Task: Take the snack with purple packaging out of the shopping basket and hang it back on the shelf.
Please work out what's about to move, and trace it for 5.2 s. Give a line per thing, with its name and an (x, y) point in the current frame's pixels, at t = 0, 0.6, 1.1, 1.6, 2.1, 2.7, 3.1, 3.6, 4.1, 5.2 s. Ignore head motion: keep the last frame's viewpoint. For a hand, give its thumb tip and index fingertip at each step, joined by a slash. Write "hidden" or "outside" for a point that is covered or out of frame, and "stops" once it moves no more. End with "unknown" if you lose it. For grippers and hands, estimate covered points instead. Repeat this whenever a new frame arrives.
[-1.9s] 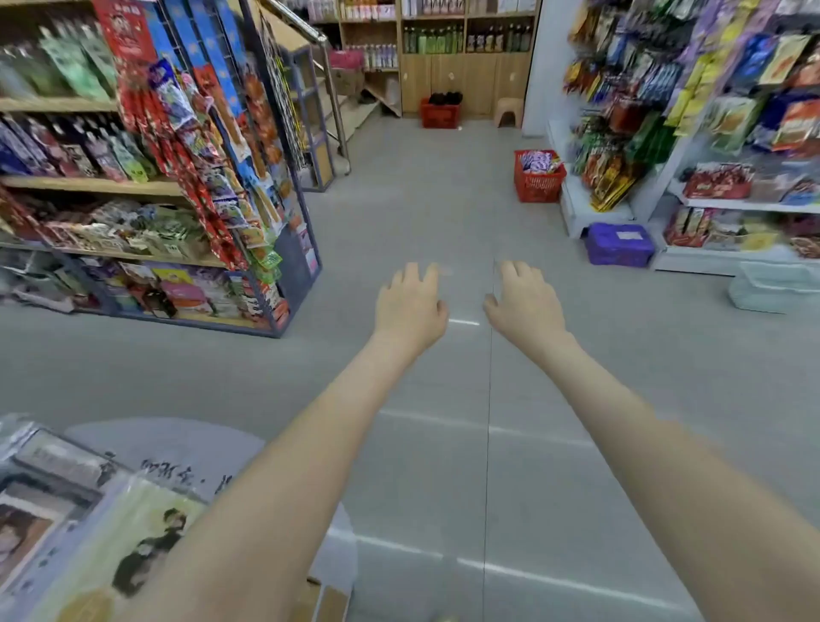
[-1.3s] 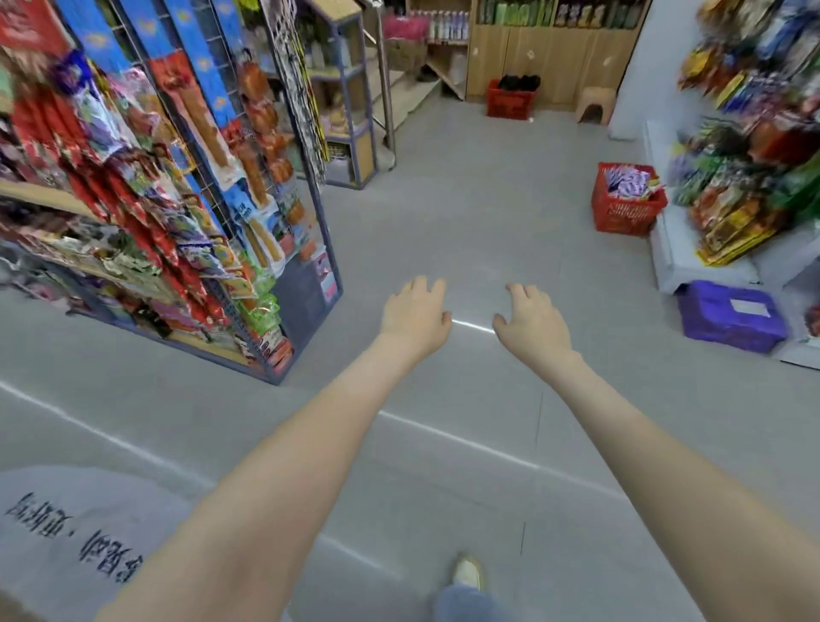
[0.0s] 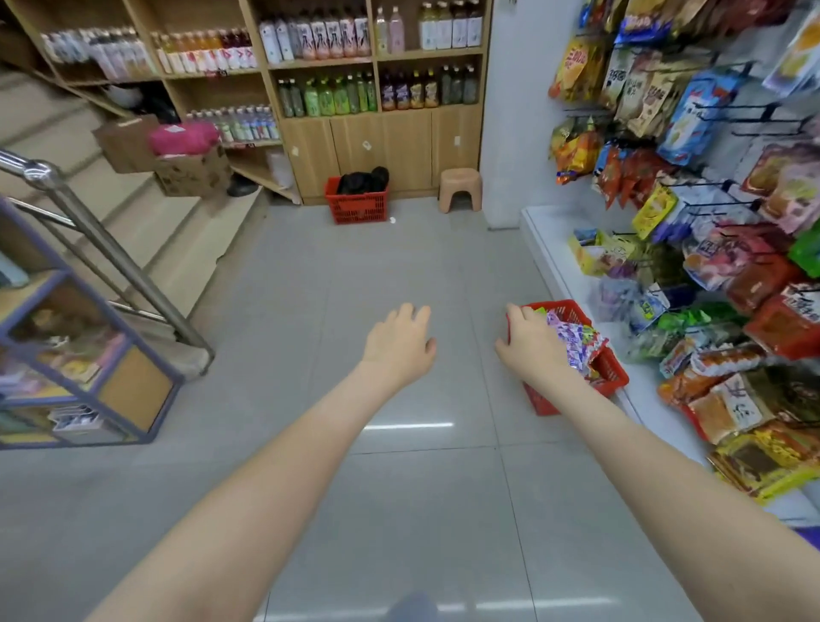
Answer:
red and green gummy packet: hidden hidden hidden hidden hidden hidden hidden (672, 134) (704, 110) (678, 145)
purple gummy packet: hidden hidden hidden hidden hidden (584, 288) (628, 186) (665, 108) (677, 95) (652, 118)
purple gummy packet: hidden hidden hidden hidden hidden (583, 288) (624, 188) (661, 110) (674, 98) (648, 118)
left hand: (432, 337)/(423, 311) (507, 175)/(508, 165) (554, 169)/(562, 163) (570, 231)/(581, 231) (560, 311)/(572, 313) (575, 284)/(592, 288) (624, 188)/(617, 184) (651, 98)/(656, 106) (666, 96)/(670, 98) (643, 118)/(642, 118)
right hand: (503, 337)/(511, 313) (551, 209)/(562, 199) (587, 201)/(601, 197) (589, 264)/(604, 264) (566, 339)/(574, 321) (593, 300)/(593, 292) (640, 182)/(644, 186) (703, 111)/(701, 120) (703, 114)/(702, 111) (692, 132)/(698, 147)

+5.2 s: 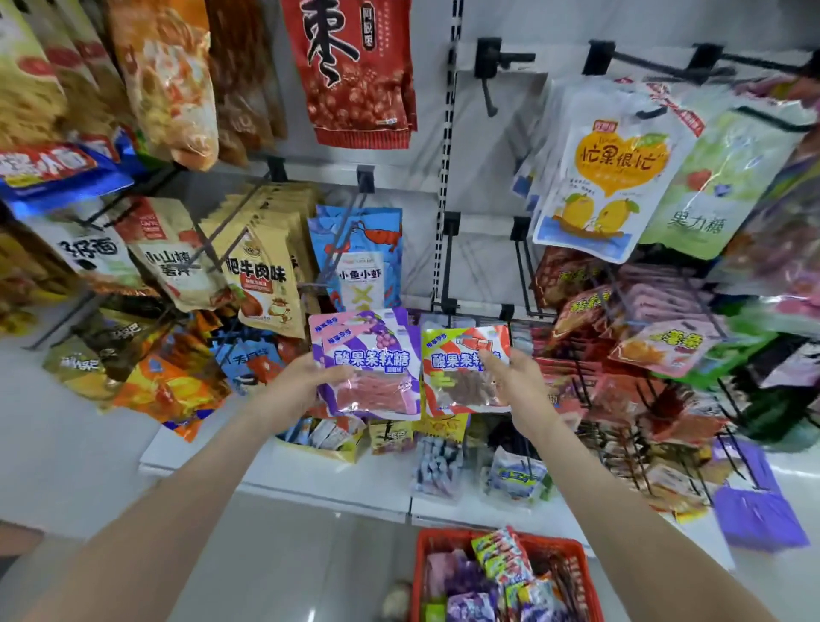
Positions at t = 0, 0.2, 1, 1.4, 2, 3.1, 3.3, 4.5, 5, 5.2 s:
red and green gummy packet: (464, 369) (463, 372) (526, 346) (523, 346) (527, 347) (518, 297) (517, 276) (513, 293) stops
purple gummy packet: (373, 359) (387, 382) (455, 348) (442, 349) (446, 344) (454, 328) (448, 332) (440, 340) (438, 324) (439, 284)
purple gummy packet: (365, 364) (380, 385) (460, 355) (448, 356) (457, 367) (466, 350) (458, 352) (350, 349) (369, 344) (381, 343)
left hand: (355, 369)/(355, 371) (371, 391)/(371, 391) (450, 366)/(451, 352) (439, 366)/(438, 351) (447, 362)/(447, 348) (452, 341)/(457, 342) (449, 343)/(452, 342) (339, 353)/(341, 342) (357, 346)/(360, 337) (373, 343)/(373, 334)
right hand: (478, 347)/(484, 347) (476, 356)/(479, 353) (542, 326)/(541, 320) (539, 327)/(539, 321) (543, 331)/(543, 325) (531, 281)/(532, 291) (522, 292)/(541, 284) (457, 306)/(461, 314) (456, 288)/(463, 305) (461, 263)/(474, 268)

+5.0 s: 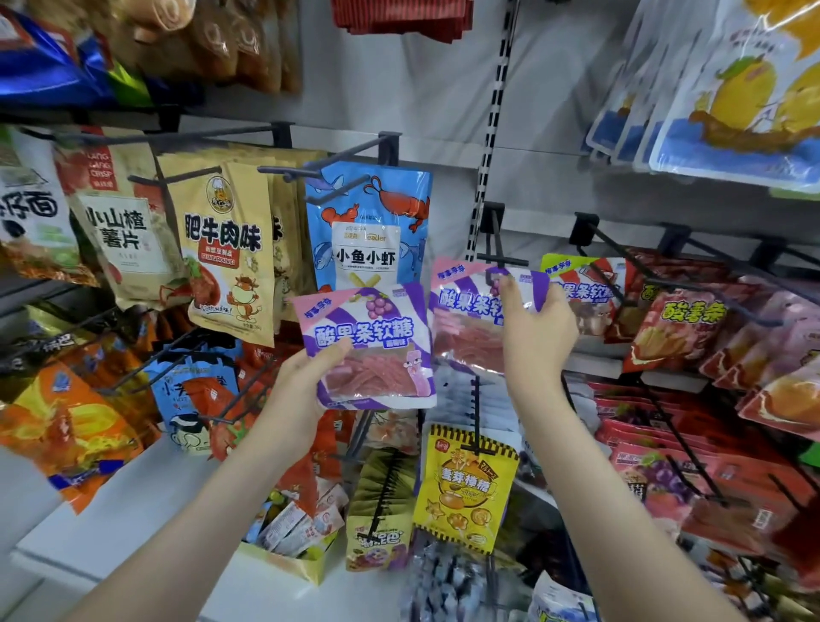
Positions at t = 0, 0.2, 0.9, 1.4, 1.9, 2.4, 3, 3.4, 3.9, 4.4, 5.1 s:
purple gummy packet: (480, 317) (476, 285) (492, 261) (492, 261) (492, 261) (492, 261) (492, 261) hidden hidden hidden hidden
purple gummy packet: (368, 348) (387, 347) (494, 353) (478, 328) (485, 335) (491, 335) (495, 329) (493, 294) (493, 272) (482, 279) (482, 279)
left hand: (349, 345)/(355, 338) (375, 339)/(376, 336) (485, 345)/(480, 334) (451, 325)/(444, 304) (466, 344)/(468, 290) (485, 351)/(467, 282) (481, 349)/(469, 271) (485, 327)/(470, 257) (484, 303)/(475, 249) (523, 610)/(520, 547) outside
right hand: (509, 271)/(518, 298) (508, 260)/(522, 276) (507, 322)/(514, 305) (493, 283)/(496, 275) (499, 294)/(498, 292) (498, 299)/(496, 295) (512, 281)/(502, 286) (508, 260)/(540, 259) (508, 296)/(520, 249) (547, 619)/(562, 564) outside

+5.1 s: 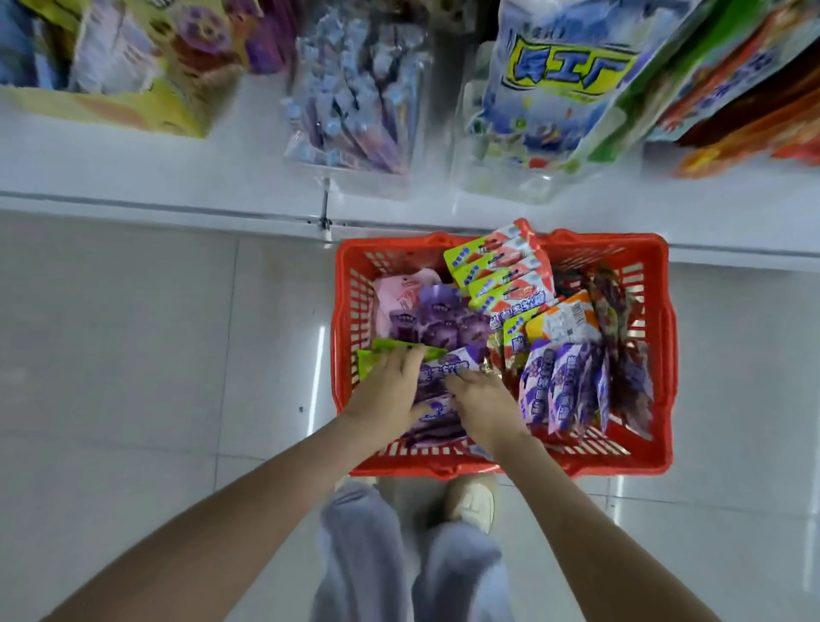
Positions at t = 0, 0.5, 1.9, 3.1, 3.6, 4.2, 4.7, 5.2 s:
purple gummy packet: (442, 376) (520, 456) hidden hidden hidden hidden hidden hidden
purple gummy packet: hidden hidden hidden hidden hidden (434, 431) (434, 431) (454, 443)
left hand: (428, 401)/(423, 349) (469, 347)/(448, 353) unknown
right hand: (462, 398)/(448, 384) (536, 360)/(555, 322) unknown

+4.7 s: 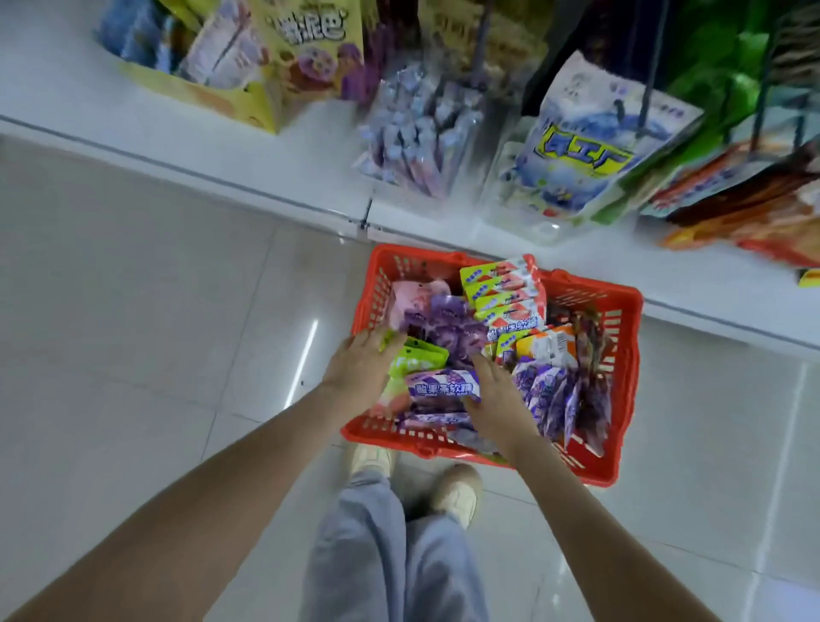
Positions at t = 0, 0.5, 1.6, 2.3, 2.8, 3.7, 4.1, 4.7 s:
purple gummy packet: (442, 386) (450, 407) hidden hidden hidden hidden hidden hidden
left hand: (383, 369)/(403, 325) (438, 393)/(428, 381) unknown
right hand: (466, 393)/(474, 349) (471, 390)/(467, 385) unknown

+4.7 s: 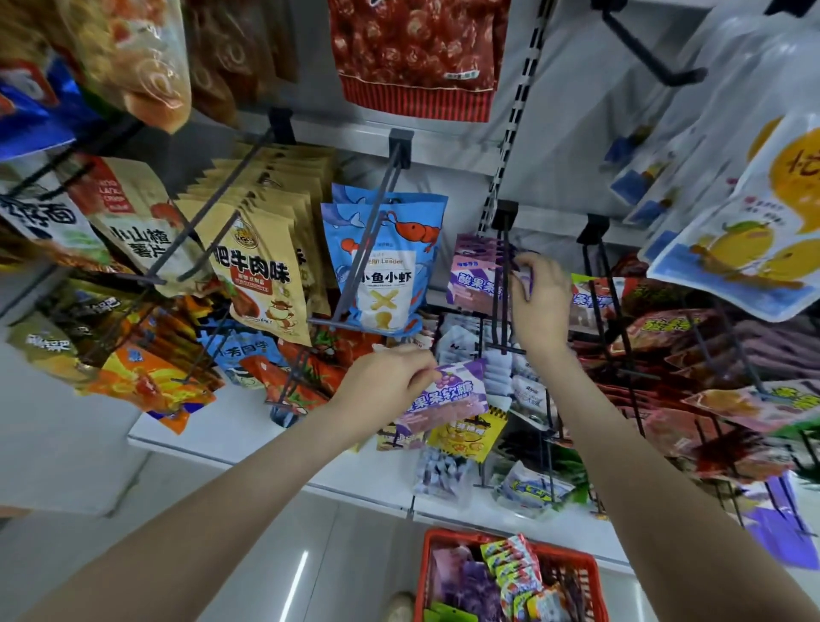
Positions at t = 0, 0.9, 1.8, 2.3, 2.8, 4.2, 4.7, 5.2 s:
purple gummy packet: (441, 396) (514, 459) (510, 447) (499, 401) (481, 371) (492, 291) hidden hidden
left hand: (439, 368)/(426, 376) (500, 411)/(488, 410) (513, 392)/(498, 406) (495, 363)/(499, 359) (475, 335)/(479, 332) (453, 443)/(462, 394) outside/(505, 610) outside
right hand: (519, 283)/(519, 266) (522, 415)/(548, 412) (521, 396)/(515, 399) (509, 362)/(510, 364) (504, 352)/(491, 337) (510, 429)/(517, 394) outside outside

